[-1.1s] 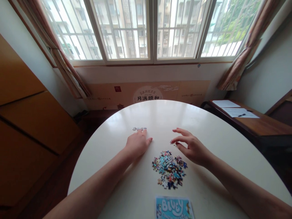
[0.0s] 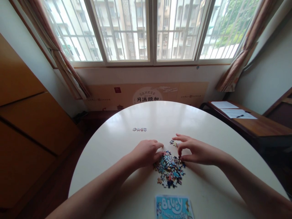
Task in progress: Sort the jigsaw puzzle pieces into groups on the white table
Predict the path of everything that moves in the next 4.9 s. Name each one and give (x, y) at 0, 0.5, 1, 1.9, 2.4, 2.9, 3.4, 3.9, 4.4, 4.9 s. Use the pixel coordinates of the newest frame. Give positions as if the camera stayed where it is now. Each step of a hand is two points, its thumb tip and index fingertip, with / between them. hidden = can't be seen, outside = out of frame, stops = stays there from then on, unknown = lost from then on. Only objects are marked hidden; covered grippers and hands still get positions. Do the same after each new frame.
pink and lilac puzzle piece: hidden hidden (163, 145) (150, 133) (149, 130) stops
multicolored puzzle piece: (180, 159) (171, 143) hidden hidden hidden hidden hidden hidden hidden hidden
left hand: (165, 153)/(164, 150) (161, 148)/(162, 147) (161, 148)/(165, 146) (155, 141)/(150, 134) (153, 139)/(148, 131) (154, 138)/(148, 131) (154, 140)/(149, 132) (140, 136)/(141, 137) (133, 129)/(135, 129) (132, 130)/(135, 129)
right hand: (182, 159)/(181, 158) (172, 143)/(171, 145) (180, 137)/(176, 137) stops

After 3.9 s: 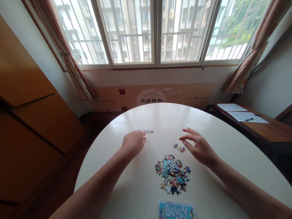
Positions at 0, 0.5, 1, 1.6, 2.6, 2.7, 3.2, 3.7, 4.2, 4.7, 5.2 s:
white patterned puzzle piece: hidden hidden hidden hidden hidden hidden (179, 164) (179, 163) (186, 150) (189, 148) (188, 149)
left hand: (144, 138)/(144, 139) (136, 131)/(139, 131) (136, 131)/(139, 131) (136, 132)/(138, 131) (158, 151)/(159, 152) (158, 151)/(159, 151) stops
right hand: (184, 141)/(180, 142) (184, 141)/(180, 142) (183, 141)/(180, 142) (183, 142)/(180, 142) (182, 165)/(180, 162) (182, 166)/(181, 163) (181, 166)/(181, 164) (181, 165)/(181, 165) (189, 151)/(188, 151) (191, 149)/(192, 150) (193, 172)/(186, 170)

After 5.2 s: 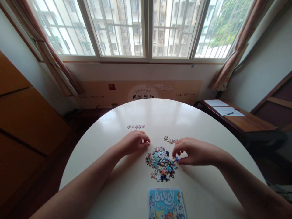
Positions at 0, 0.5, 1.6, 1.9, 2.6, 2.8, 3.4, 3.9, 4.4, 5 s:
blue and purple puzzle piece: (176, 159) (176, 156) (163, 144) (158, 142) (144, 139) (141, 136) (143, 131) stops
dark puzzle piece: hidden hidden (167, 154) (167, 154) (167, 154) (167, 154) (167, 154) (167, 154) (168, 155) (166, 147)
left hand: (147, 143)/(150, 145) (149, 148)/(155, 148) (149, 150)/(162, 152) (150, 142)/(157, 142) (141, 139)/(145, 142) (138, 136)/(142, 138) (140, 133)/(144, 133) (141, 132)/(144, 132) (141, 133)/(144, 133) (154, 148)/(159, 150)
right hand: (181, 162)/(174, 160) (180, 157)/(175, 157) (169, 146)/(161, 146) (169, 138)/(161, 131) (178, 132)/(171, 133) (176, 133)/(171, 135) (176, 133)/(170, 136) (176, 135)/(169, 137) (177, 151)/(169, 159) (175, 143)/(166, 148)

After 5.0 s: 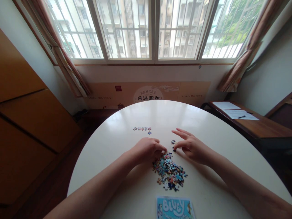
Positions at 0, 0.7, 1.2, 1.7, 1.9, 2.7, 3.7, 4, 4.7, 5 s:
dark puzzle piece: (174, 151) (165, 147) (150, 139) (147, 139) (135, 139) (130, 136) (133, 134) stops
left hand: (161, 152)/(166, 154) (159, 153)/(165, 150) (140, 143)/(150, 141) (140, 142)/(147, 141) (130, 141)/(134, 141) (129, 135)/(126, 139) (133, 132)/(128, 125) (129, 127)/(126, 123) (132, 131)/(127, 123) (133, 131)/(126, 123)
right hand: (183, 147)/(174, 151) (188, 140)/(177, 141) (184, 140)/(177, 142) (183, 141)/(176, 143) stops

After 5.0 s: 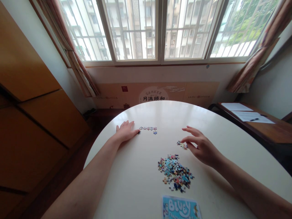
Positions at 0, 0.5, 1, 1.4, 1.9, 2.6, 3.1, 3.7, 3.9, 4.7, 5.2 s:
reddish puzzle piece: hidden hidden hidden hidden hidden hidden hidden (174, 157) (174, 156) (196, 145) (195, 153)
right hand: (188, 142)/(182, 145) (188, 142)/(182, 145) (188, 142)/(182, 144) (188, 142)/(182, 144) (188, 153)/(177, 158) (184, 152)/(176, 154) (177, 158)/(174, 158) (178, 158)/(175, 158) (178, 158)/(175, 157) (197, 145)/(198, 148) (197, 139)/(194, 141)

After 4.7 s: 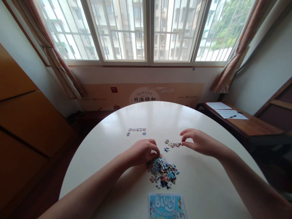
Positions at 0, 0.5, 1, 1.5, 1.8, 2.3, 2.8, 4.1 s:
reddish puzzle piece: (182, 144) (181, 151) stops
light blue puzzle piece: hidden hidden (157, 156) (146, 137) (132, 135) (132, 141) (131, 136) (133, 135)
left hand: (156, 156)/(161, 157) (156, 156)/(161, 158) (152, 156)/(158, 157) (145, 139)/(144, 139) (129, 136)/(131, 133) (128, 141)/(131, 138) (131, 138)/(133, 138) (129, 131)/(130, 130)
right hand: (183, 144)/(184, 147) (183, 138)/(181, 140) (180, 142)/(177, 143) (180, 140)/(177, 141) (179, 138)/(176, 139) (178, 139)/(176, 140) (177, 142)/(174, 143) (177, 143)/(173, 144)

